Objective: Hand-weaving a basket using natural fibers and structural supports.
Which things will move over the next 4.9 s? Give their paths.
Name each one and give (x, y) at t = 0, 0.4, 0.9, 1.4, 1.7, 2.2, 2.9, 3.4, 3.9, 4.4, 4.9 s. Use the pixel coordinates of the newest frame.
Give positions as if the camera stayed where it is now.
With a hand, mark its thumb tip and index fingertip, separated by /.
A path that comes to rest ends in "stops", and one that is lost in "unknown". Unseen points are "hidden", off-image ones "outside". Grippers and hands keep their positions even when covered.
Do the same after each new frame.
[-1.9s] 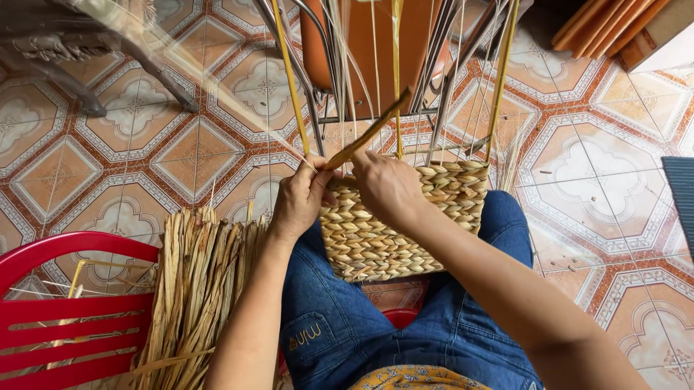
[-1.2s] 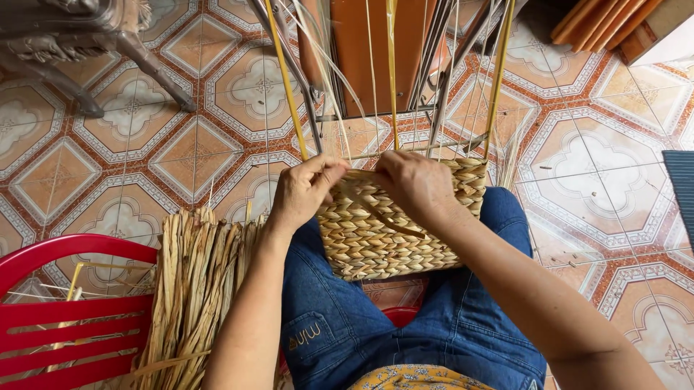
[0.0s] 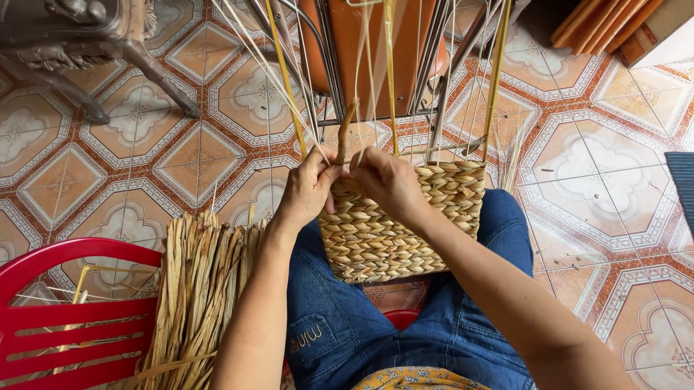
short dried fiber strand: (344, 139) (372, 166) (374, 153) (383, 180) (382, 176) (370, 172) (381, 197) (385, 198) (399, 204) (395, 159) (394, 166)
left hand: (339, 166)/(337, 163) (350, 173)/(353, 170) (351, 174)/(356, 170) (334, 174)/(331, 165) (356, 173)/(355, 167) (355, 166)/(352, 164) (370, 170)/(371, 168) (349, 155)/(352, 156) (362, 158)/(359, 159) (378, 175)/(377, 168) (379, 164)/(379, 163)
right hand: (357, 174)/(361, 173) (390, 173)/(390, 153) (366, 173)/(357, 152) (415, 178)/(408, 178) (408, 201)/(405, 192) (381, 166)/(377, 160) (380, 177)/(378, 175) (409, 176)/(426, 172) (419, 183)/(408, 163) (399, 157)/(385, 139) (397, 164)/(401, 150)

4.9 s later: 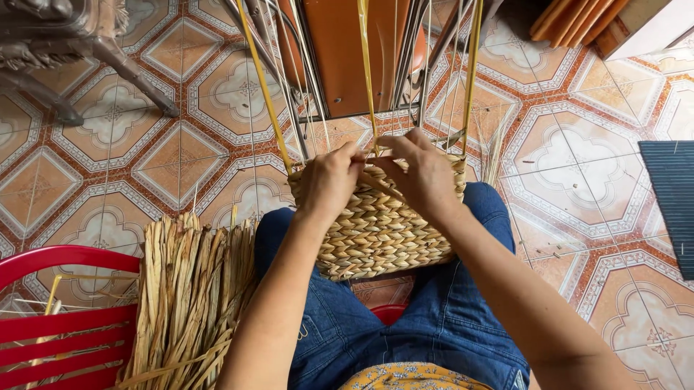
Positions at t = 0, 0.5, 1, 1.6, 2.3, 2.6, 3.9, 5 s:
long bent dried fiber strand: hidden hidden hidden (237, 229) (505, 151) (541, 227) (501, 181) (495, 173)
left hand: (359, 160)/(360, 158) (348, 156)/(347, 145) (296, 197)/(297, 187) (236, 202)/(232, 203) (330, 195)/(331, 192) (356, 170)/(351, 161) (361, 159)/(356, 154) (372, 164)/(367, 160)
right hand: (376, 159)/(380, 144) (391, 170)/(405, 177) (391, 166)/(407, 179) (420, 170)/(421, 157) (685, 129)/(670, 125) (623, 138)/(622, 123) (391, 176)/(396, 167) (392, 162)/(390, 155)

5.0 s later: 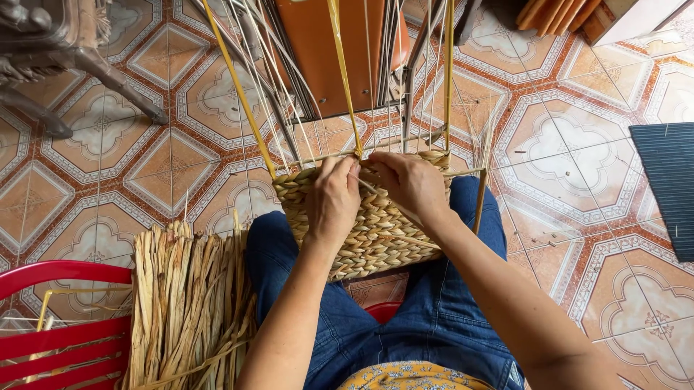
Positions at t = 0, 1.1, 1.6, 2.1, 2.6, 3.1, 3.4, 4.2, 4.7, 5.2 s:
long bent dried fiber strand: (480, 173) (476, 179) (476, 180) (475, 176) (480, 180) (478, 178) (466, 182) (467, 178) (475, 178) (475, 178)
long thin dried fiber strand: hidden hidden hidden hidden hidden hidden hidden (235, 233) (275, 247) (655, 81)
left hand: (357, 168)/(352, 164) (356, 171)/(349, 164) (352, 167)/(343, 159) (339, 175)/(334, 166) (357, 175)/(372, 164) (357, 178)/(377, 161) (300, 201)/(301, 190) (230, 229)/(232, 230) (311, 235)/(312, 228) (341, 214)/(340, 203)
right hand: (376, 166)/(375, 158) (364, 158)/(367, 154) (381, 162)/(387, 159) (401, 161)/(415, 163) (412, 192)/(421, 184) (398, 179)/(402, 163) (397, 178)/(400, 161) (399, 179)/(396, 159) (354, 217)/(344, 200) (529, 155)/(525, 149)

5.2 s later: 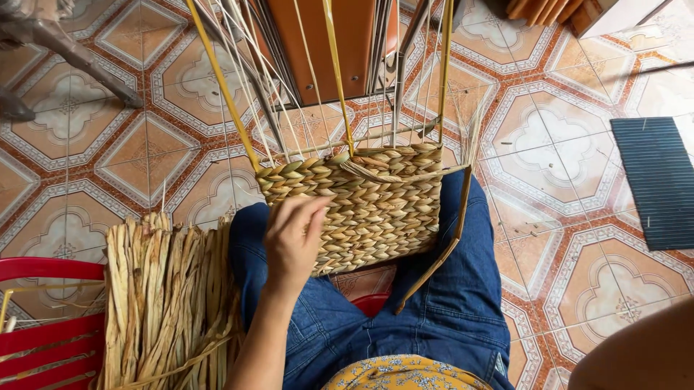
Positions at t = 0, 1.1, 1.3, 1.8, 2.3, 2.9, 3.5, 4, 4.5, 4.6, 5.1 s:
long bent dried fiber strand: (468, 170) (468, 170) (468, 170) (468, 170) (468, 170) (468, 170) (468, 170) (468, 170) (433, 275) (435, 276) (468, 185)
long thin dried fiber strand: (640, 73) (485, 184) (476, 186) (469, 202) (475, 197) (464, 218) (405, 224) (429, 207) (469, 220) stops
left hand: (326, 209)/(325, 198) (338, 154)/(334, 152) (342, 156)/(337, 150) (349, 172)/(347, 156) (343, 178)/(342, 172) (342, 165)/(338, 150) (340, 167)/(334, 152) (341, 158)/(335, 166) (341, 158)/(335, 167) (340, 160)/(335, 167) (340, 177)/(368, 157)
right hand: (515, 147)/(511, 142) (356, 146)/(366, 147) (354, 145)/(363, 146) (362, 149)/(367, 144) (362, 152)/(365, 145) (352, 153)/(355, 149) (355, 163)/(349, 149) (376, 155)/(372, 147) (396, 157)/(405, 156) (404, 154)/(410, 153) (369, 179)/(379, 172)

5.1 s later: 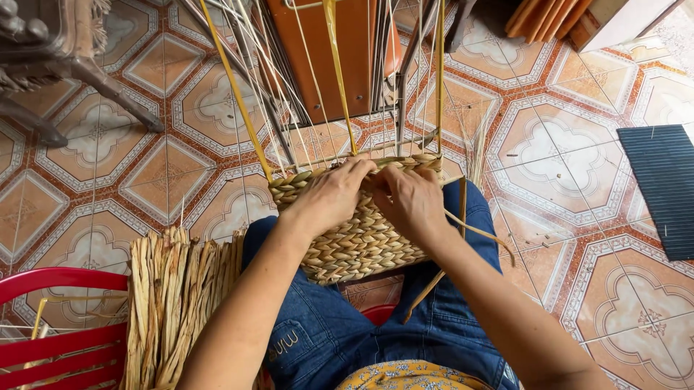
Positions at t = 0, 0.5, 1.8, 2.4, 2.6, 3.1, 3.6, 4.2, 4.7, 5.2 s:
long bent dried fiber strand: (463, 186) (430, 216) (433, 170) (466, 170) (486, 183) (482, 193) (433, 191) (437, 196) (424, 190) (500, 218)
long thin dried fiber strand: (468, 227) (462, 230) (441, 240) (479, 247) (478, 224) (444, 141) (480, 158) (522, 115) (417, 159) (403, 179)
left hand: (346, 184)/(373, 165) (360, 163)/(363, 161) (372, 165)/(376, 160) (366, 154)/(365, 152) (367, 156)/(372, 157) (371, 164)/(368, 159) (382, 159)/(377, 159) (384, 163)/(382, 166) (397, 167)/(392, 164) (369, 157)/(369, 151)
right hand: (374, 186)/(382, 179) (469, 200)/(451, 212) (459, 146)/(463, 112) (383, 199)/(397, 161) (394, 184)/(396, 169) (390, 157)/(386, 139) (445, 156)/(429, 158) (492, 138)/(499, 100) (415, 170)/(417, 149) (411, 164)/(415, 159)

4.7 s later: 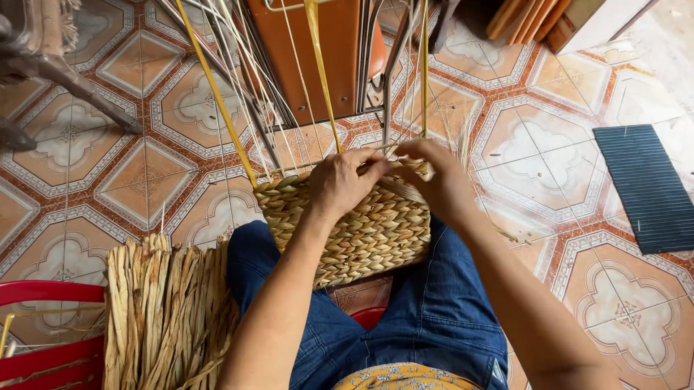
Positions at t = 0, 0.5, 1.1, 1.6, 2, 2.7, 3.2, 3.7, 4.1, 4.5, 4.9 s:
long bent dried fiber strand: (410, 193) (484, 220) (488, 215) (459, 91) (432, 115) (409, 155) (423, 156) (409, 164) (408, 165) (406, 175) (429, 184)
long thin dried fiber strand: (403, 160) (390, 180) (392, 177) (393, 170) (405, 183) (428, 202) (430, 204) (513, 145) (419, 134) (438, 143) (462, 124)
left hand: (383, 169)/(378, 165) (355, 159)/(354, 153) (370, 154)/(362, 155) (374, 159)/(370, 160) (369, 155)/(369, 152) (384, 158)/(384, 149) (378, 159)/(368, 148) (394, 164)/(391, 154) (385, 153)/(378, 154) (388, 148)/(385, 151) (393, 152)/(390, 157)
right hand: (401, 171)/(402, 151) (397, 165)/(401, 160) (392, 183)/(391, 177) (398, 157)/(396, 155) (423, 125)/(413, 128) (419, 168)/(422, 150) (430, 160)/(441, 154) (433, 165)/(424, 160) (410, 158)/(400, 143) (440, 146)/(431, 148) (451, 143)/(457, 107)

